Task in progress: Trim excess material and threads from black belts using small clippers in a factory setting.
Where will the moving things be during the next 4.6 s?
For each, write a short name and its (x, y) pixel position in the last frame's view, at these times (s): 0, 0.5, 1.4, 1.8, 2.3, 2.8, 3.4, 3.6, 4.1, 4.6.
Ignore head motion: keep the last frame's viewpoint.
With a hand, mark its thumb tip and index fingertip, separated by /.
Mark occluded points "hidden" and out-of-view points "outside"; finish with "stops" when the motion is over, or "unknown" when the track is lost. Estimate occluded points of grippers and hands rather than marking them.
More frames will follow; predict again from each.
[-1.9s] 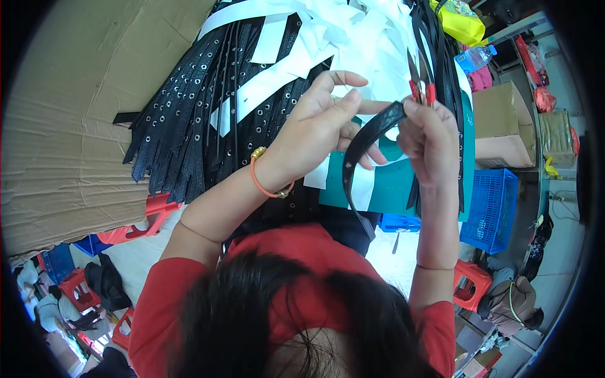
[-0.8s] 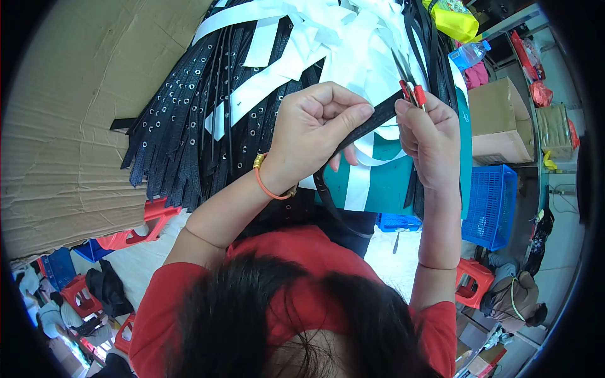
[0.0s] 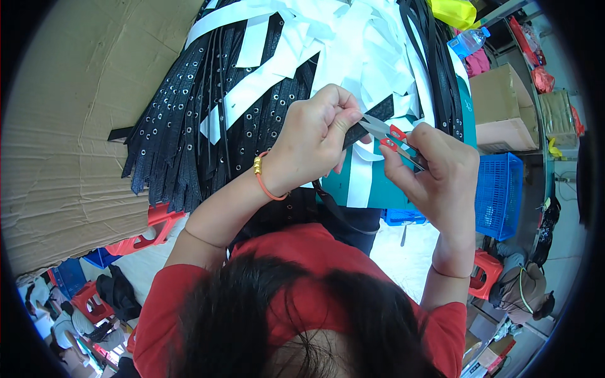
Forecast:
red-handled thread clippers: (392, 138) (400, 127) (401, 102) (407, 150) (408, 155) (393, 150) (407, 100) (397, 87) (428, 45) (437, 74)
black belt with metal eyelets: (324, 194) (328, 194) (331, 180) (337, 186) (342, 184) (353, 143) (346, 189) (352, 180) (392, 181) (367, 189)
left hand: (354, 110)/(355, 118) (351, 112)/(350, 113) (368, 114)/(367, 111) (369, 119)/(369, 115) (372, 125)/(372, 116) (359, 117)/(361, 119) (363, 113)/(363, 115) (366, 115)/(365, 95) (390, 189)/(407, 159) (374, 146)/(386, 121)
right hand: (391, 150)/(418, 154) (395, 135)/(414, 141) (407, 109)/(407, 116) (403, 162)/(425, 158) (406, 171)/(426, 163) (393, 165)/(411, 159) (400, 104)/(413, 108) (391, 101)/(394, 107) (421, 64)/(430, 77) (418, 72)/(409, 101)

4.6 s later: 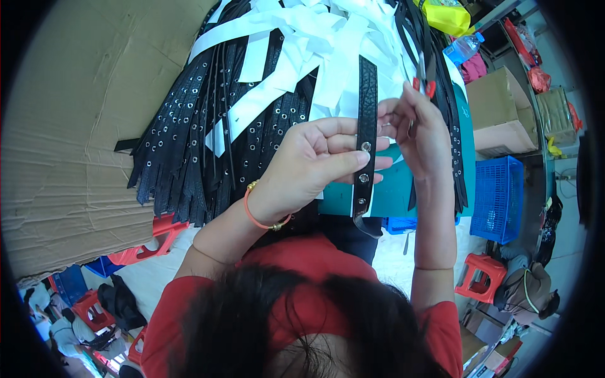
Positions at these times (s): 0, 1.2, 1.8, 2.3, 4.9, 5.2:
red-handled thread clippers: (424, 85) (394, 147) (347, 76) (376, 158) (427, 167) (355, 195)
black belt with metal eyelets: (362, 194) (342, 133) (317, 109) (318, 119) hidden hidden
left hand: (367, 154)/(378, 131) (280, 29)/(295, 27) (318, 114)/(325, 115) (255, 29)/(265, 33) (180, 94)/(175, 84) (169, 130)/(161, 116)
right hand: (407, 84)/(400, 112) (382, 154)/(359, 155) (334, 82)/(317, 85) (363, 168)/(348, 169) (425, 151)/(416, 150) (342, 177)/(339, 177)

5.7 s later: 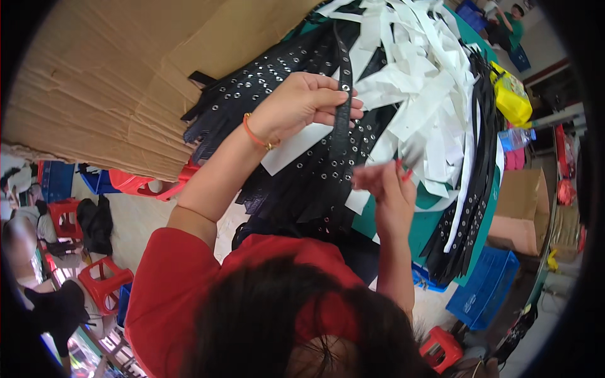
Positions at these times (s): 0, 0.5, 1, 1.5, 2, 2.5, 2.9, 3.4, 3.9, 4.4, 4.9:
red-handled thread clippers: (405, 170) (393, 170) (398, 169) (394, 187) (392, 226) hidden hidden hidden (399, 214) (461, 176) (454, 189)
black belt with metal eyelets: (345, 85) (380, 110) (383, 111) (381, 108) (383, 112) (380, 136) (373, 153) (381, 164) (389, 184) (397, 193) (395, 198)
left hand: (346, 94)/(354, 95) (372, 148)/(388, 120) (377, 150)/(390, 122) (385, 135)/(390, 115) (392, 113)/(393, 100) (382, 89)/(386, 84) (372, 77)/(374, 72) (388, 87)/(391, 77) (408, 118)/(399, 84) (430, 150)/(431, 137) (433, 158)/(428, 163)
right hand: (391, 162)/(368, 165) (377, 185)/(362, 158) (385, 166)/(365, 159) (379, 185)/(363, 182) (378, 224)/(368, 224) (383, 292)/(376, 291) (399, 290)/(392, 289) (425, 293)/(417, 288) (388, 204)/(378, 203) (456, 181)/(465, 178) (447, 197)/(467, 196)

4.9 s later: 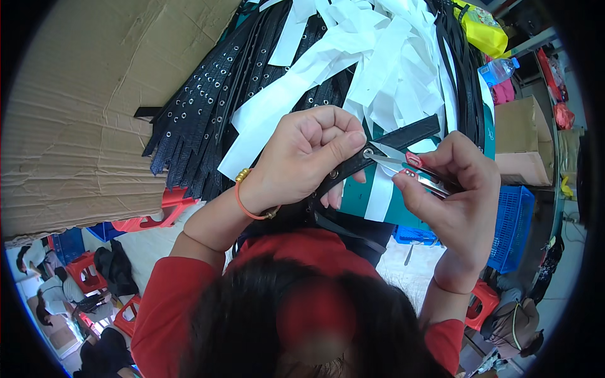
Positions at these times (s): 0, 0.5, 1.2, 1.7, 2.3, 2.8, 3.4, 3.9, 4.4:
red-handled thread clippers: (411, 167) (397, 171) (399, 175) (442, 141) (434, 141) (433, 139) (411, 176) (398, 171) (412, 175)
black belt with metal eyelets: (317, 203) (310, 208) (319, 184) (343, 164) (361, 169) (347, 196) (362, 166) (360, 162) (371, 159)
left hand: (360, 134)/(363, 140) (351, 145)/(352, 152) (341, 134)/(347, 132) (368, 164)/(374, 134) (379, 143)/(380, 141) (378, 146)/(377, 133) (371, 143)/(371, 143) (363, 144)/(361, 144) (378, 143)/(379, 137)
right hand: (402, 180)/(434, 173) (391, 184)/(421, 182) (387, 189)/(420, 178) (424, 147)/(430, 146) (412, 145)/(418, 158) (411, 146)/(415, 154) (403, 183)/(429, 191) (390, 179)/(415, 186) (404, 182)/(430, 189)

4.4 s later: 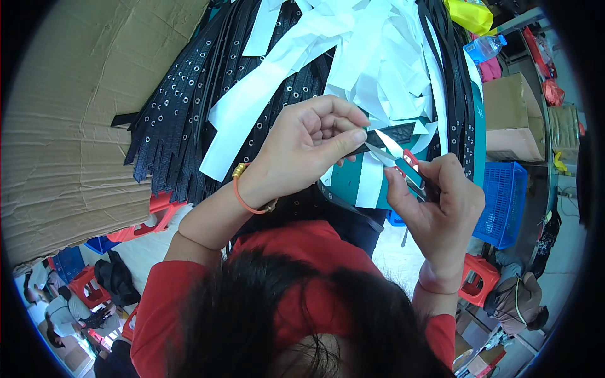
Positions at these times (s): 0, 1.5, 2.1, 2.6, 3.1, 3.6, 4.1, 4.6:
red-handled thread clippers: (404, 164) (404, 152) (399, 156) (409, 147) (397, 154) (394, 163) (389, 163) (395, 155)
black belt with metal eyelets: (354, 149) (349, 194) (343, 194) (336, 191) (331, 189) (336, 189) (346, 195) (350, 192)
left hand: (362, 130)/(363, 123) (363, 115)/(366, 132) (352, 153)/(362, 122) (351, 144)/(364, 116) (344, 153)/(364, 121) (357, 132)/(360, 128) (360, 123)/(362, 141) (361, 131)/(363, 121)
right hand: (395, 174)/(426, 180) (396, 161)/(428, 166) (393, 164)/(424, 170) (403, 152)/(425, 162) (390, 165)/(419, 166) (386, 173)/(419, 173) (383, 173)/(415, 170) (389, 164)/(417, 161)

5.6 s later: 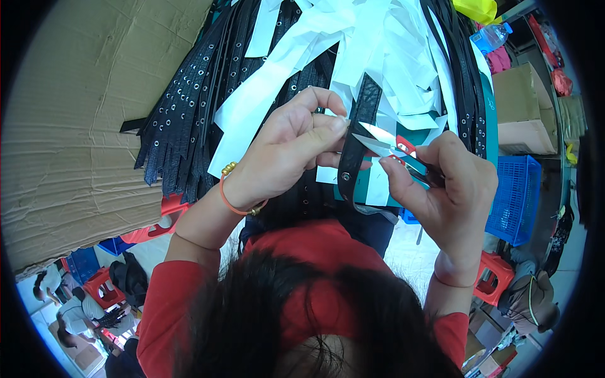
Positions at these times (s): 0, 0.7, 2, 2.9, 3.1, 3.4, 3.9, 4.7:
red-handled thread clippers: (400, 153) (404, 107) (388, 147) (424, 120) (422, 139) (404, 146) (429, 166) (467, 175)
black belt with metal eyelets: (345, 189) (339, 187) (346, 179) (383, 176) (378, 172) (371, 181) (365, 183) (384, 161)
left hand: (340, 118)/(346, 113) (352, 137)/(354, 125) (352, 134)/(353, 133) (367, 144)/(368, 110) (358, 137)/(356, 98) (351, 130)/(346, 90) (341, 125)/(353, 102) (233, 30)/(266, 20)
right hand: (391, 161)/(430, 165) (391, 117)/(391, 119) (391, 158)/(407, 152) (402, 123)/(403, 141) (393, 139)/(390, 158) (377, 154)/(391, 169) (369, 172)/(401, 183) (416, 196)/(446, 191)

